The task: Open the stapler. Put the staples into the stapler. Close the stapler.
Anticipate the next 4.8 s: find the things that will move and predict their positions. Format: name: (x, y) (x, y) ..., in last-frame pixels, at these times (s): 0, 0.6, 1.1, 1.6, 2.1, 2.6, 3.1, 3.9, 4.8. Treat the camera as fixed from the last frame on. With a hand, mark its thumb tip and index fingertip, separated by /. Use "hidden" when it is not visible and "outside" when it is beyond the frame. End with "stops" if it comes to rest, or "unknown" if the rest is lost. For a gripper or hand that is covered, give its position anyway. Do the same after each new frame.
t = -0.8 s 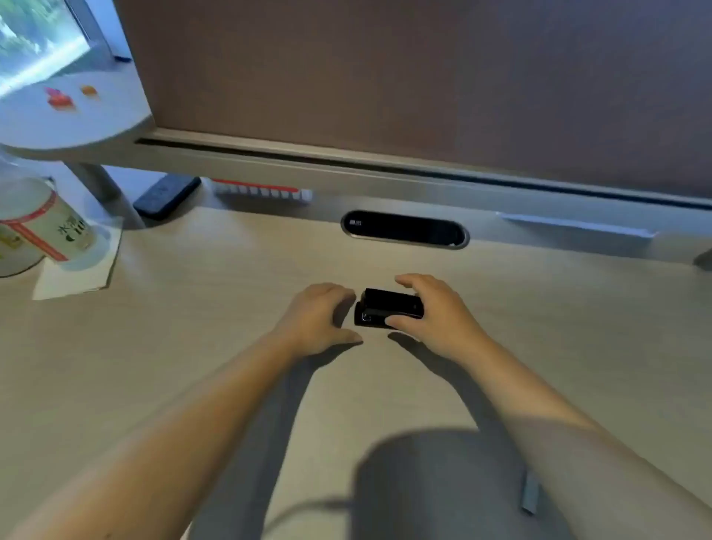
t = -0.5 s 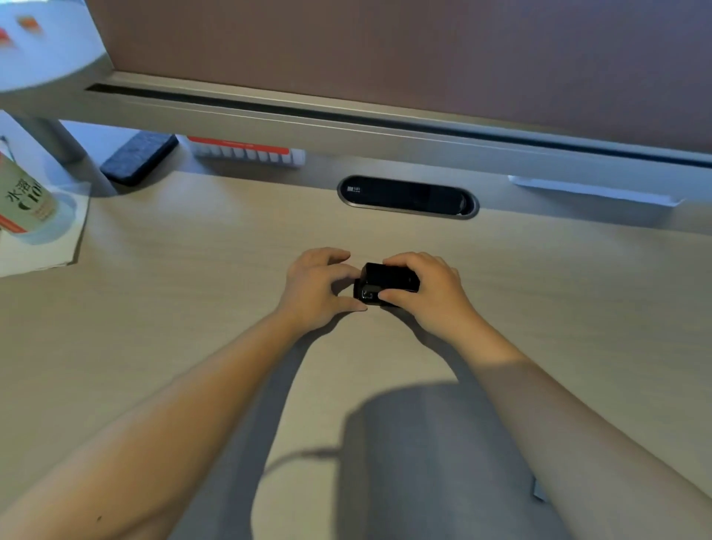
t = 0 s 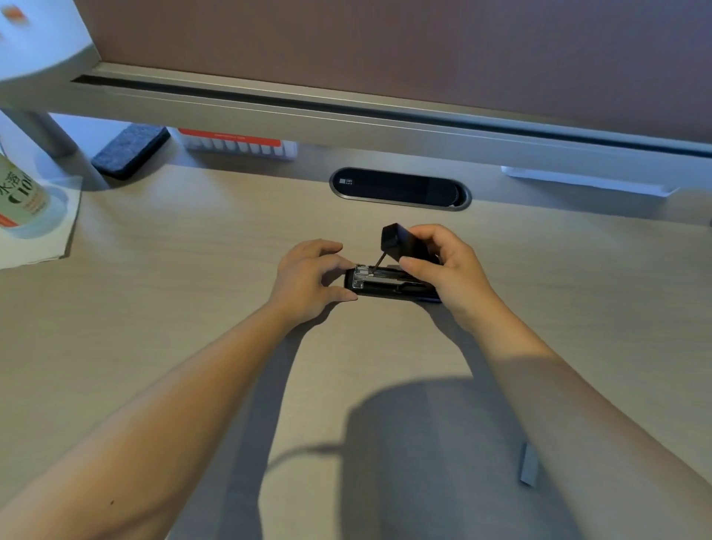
black stapler: (395, 276) (427, 296) (453, 330) (457, 365) (458, 373) (449, 378) (441, 376) (439, 371) (454, 388)
silver strip of staples: (528, 464) (528, 464) (528, 464) (528, 464) (483, 436) (406, 361) (394, 352) (384, 349) (386, 341)
left hand: (353, 291)/(351, 264) (338, 297)/(341, 269) (366, 337)/(360, 302) (375, 367)/(372, 333) (374, 373)/(370, 334) (368, 370)/(371, 335) stops
right hand: (397, 261)/(397, 238) (497, 313)/(507, 294) (519, 336)/(543, 283) (500, 481)/(530, 431) (478, 445)/(476, 407) (406, 370)/(403, 349) (402, 367)/(396, 337) (397, 376)/(387, 346) (528, 380)/(576, 370)

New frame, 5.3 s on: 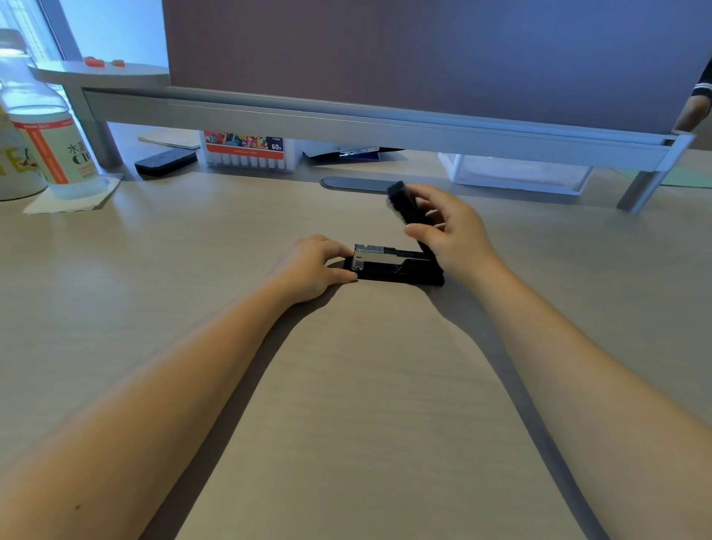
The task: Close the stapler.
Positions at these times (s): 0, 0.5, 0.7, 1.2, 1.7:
left hand: (353, 270)/(356, 250) (357, 247)/(351, 240) (361, 215)/(361, 251) (363, 232)/(361, 249) (355, 272)/(355, 255)
right hand: (406, 221)/(402, 177) (409, 260)/(414, 225) (415, 274)/(418, 240) stops

